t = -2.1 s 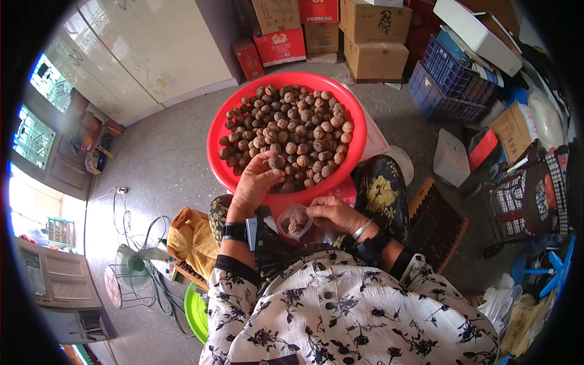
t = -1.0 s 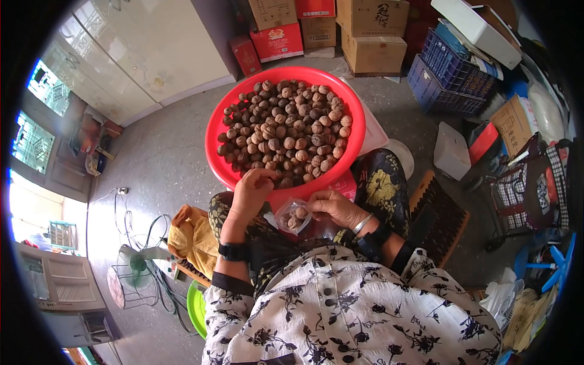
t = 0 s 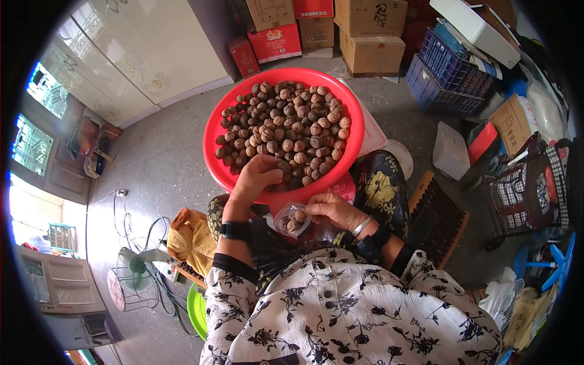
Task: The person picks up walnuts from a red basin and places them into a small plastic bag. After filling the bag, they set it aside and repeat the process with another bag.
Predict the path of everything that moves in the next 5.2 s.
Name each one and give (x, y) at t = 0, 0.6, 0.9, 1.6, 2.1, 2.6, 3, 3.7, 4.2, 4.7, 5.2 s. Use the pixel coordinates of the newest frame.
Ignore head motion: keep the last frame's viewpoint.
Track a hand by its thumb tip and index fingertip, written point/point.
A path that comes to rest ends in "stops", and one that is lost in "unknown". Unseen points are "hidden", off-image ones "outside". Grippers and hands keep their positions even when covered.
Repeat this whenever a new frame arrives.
brown walnut: (282, 168) (271, 163) (274, 169) hidden hidden hidden hidden hidden hidden hidden hidden
brown walnut: hidden hidden hidden hidden hidden hidden hidden hidden (260, 164) (261, 179) (266, 188)
left hand: (279, 171)/(279, 164) (269, 170)/(272, 155) (271, 174)/(274, 162) (284, 215)/(287, 198) (277, 216)/(275, 213) unknown

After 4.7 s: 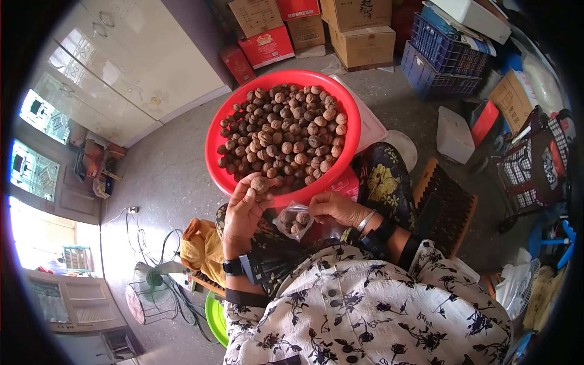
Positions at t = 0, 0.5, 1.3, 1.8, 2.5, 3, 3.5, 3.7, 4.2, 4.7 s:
left hand: (251, 188)/(258, 173) (261, 200)/(260, 180) (284, 218)/(282, 207) (297, 216)/(296, 202) (283, 212)/(283, 213) (275, 210)/(276, 210) (270, 222)/(273, 217) (280, 226)/(274, 216) (275, 222)/(269, 218) (280, 226)/(278, 216)
right hand: (310, 208)/(311, 216) (309, 209)/(310, 217) (309, 210)/(311, 215) (309, 212)/(311, 220) (307, 219)/(311, 224) (308, 224)/(311, 219) (307, 216)/(309, 216) (310, 211)/(311, 210) stops

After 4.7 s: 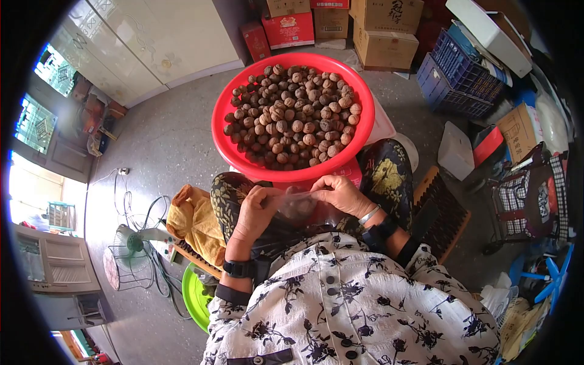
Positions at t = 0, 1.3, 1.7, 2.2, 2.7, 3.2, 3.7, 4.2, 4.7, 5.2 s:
left hand: (280, 203)/(279, 193) (287, 200)/(285, 196) (285, 199)/(284, 192) (291, 195)/(290, 194) (288, 200)/(287, 195) (282, 205)/(281, 200) (282, 211)/(280, 209) (284, 202)/(281, 197) (287, 201)/(286, 195) (291, 200)/(291, 194)

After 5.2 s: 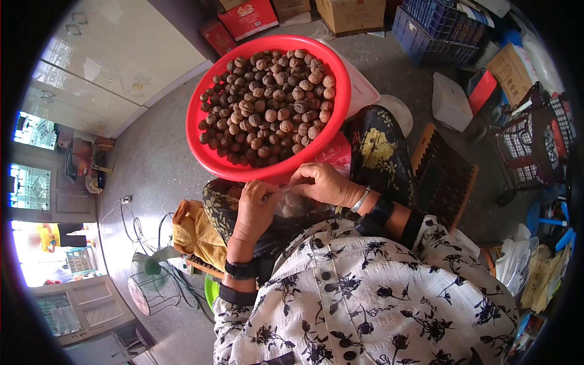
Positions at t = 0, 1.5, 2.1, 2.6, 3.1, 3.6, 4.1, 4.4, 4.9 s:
small clear plastic bag: (291, 203) (198, 231) (228, 317) (271, 325) (274, 325) hidden hidden hidden hidden
left hand: (278, 195)/(276, 190) (171, 243)/(168, 243) (219, 325)/(220, 326) (278, 332)/(279, 335) (278, 325)/(273, 324) (237, 329)/(226, 334) (181, 238)/(160, 236) (196, 170)/(174, 153) (223, 117)/(207, 105)
right hand: (294, 191)/(293, 184) (301, 185)/(298, 184) (305, 198)/(305, 198) (308, 198)/(308, 196) (310, 196)/(310, 195) (308, 190)/(311, 191) (308, 184)/(310, 185) (305, 165)/(312, 161) (310, 112)/(321, 113)

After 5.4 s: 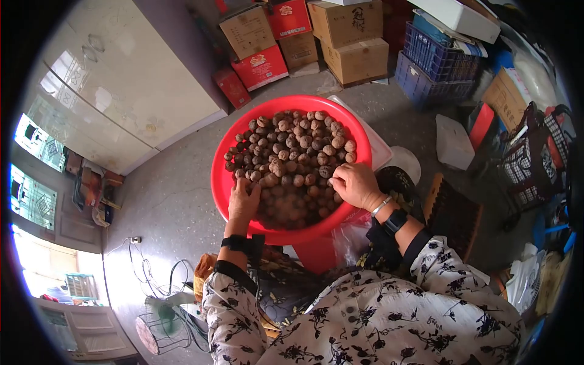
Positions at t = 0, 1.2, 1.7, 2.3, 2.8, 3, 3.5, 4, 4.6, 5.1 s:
small clear plastic bag: hidden hidden hidden (344, 239) (343, 251) (341, 248) (302, 265) (310, 248) (314, 257) (312, 254)
left hand: (259, 186)/(249, 182) (307, 188)/(303, 183) (321, 217)/(320, 204) (336, 250)/(332, 249) (336, 259)/(334, 256) (331, 261)/(329, 258) (283, 273)/(278, 274) (320, 265)/(314, 263) (306, 257)/(306, 259) (303, 253)/(301, 251)
right hand: (334, 180)/(341, 181) (334, 179)/(340, 181) (334, 179)/(341, 180) (333, 199)/(338, 198) (335, 236)/(338, 236) (339, 230)/(343, 233) (322, 249)/(327, 253) (314, 254)/(314, 260) (320, 250)/(321, 256) (319, 247)/(316, 251)

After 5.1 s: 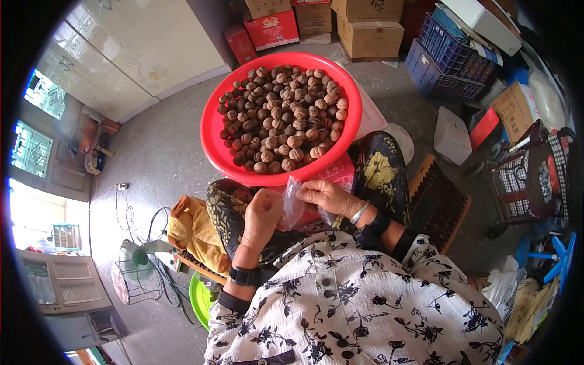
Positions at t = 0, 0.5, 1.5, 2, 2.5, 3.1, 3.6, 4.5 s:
left hand: (282, 200)/(280, 199) (271, 200)/(271, 201) (266, 167)/(258, 161) (288, 188)/(293, 192) (290, 208)/(286, 199) (295, 208)/(294, 195) (291, 199)/(293, 190) (264, 162)/(262, 148)
right hand: (299, 196)/(296, 201) (309, 186)/(311, 194) (302, 194)/(304, 202) stops

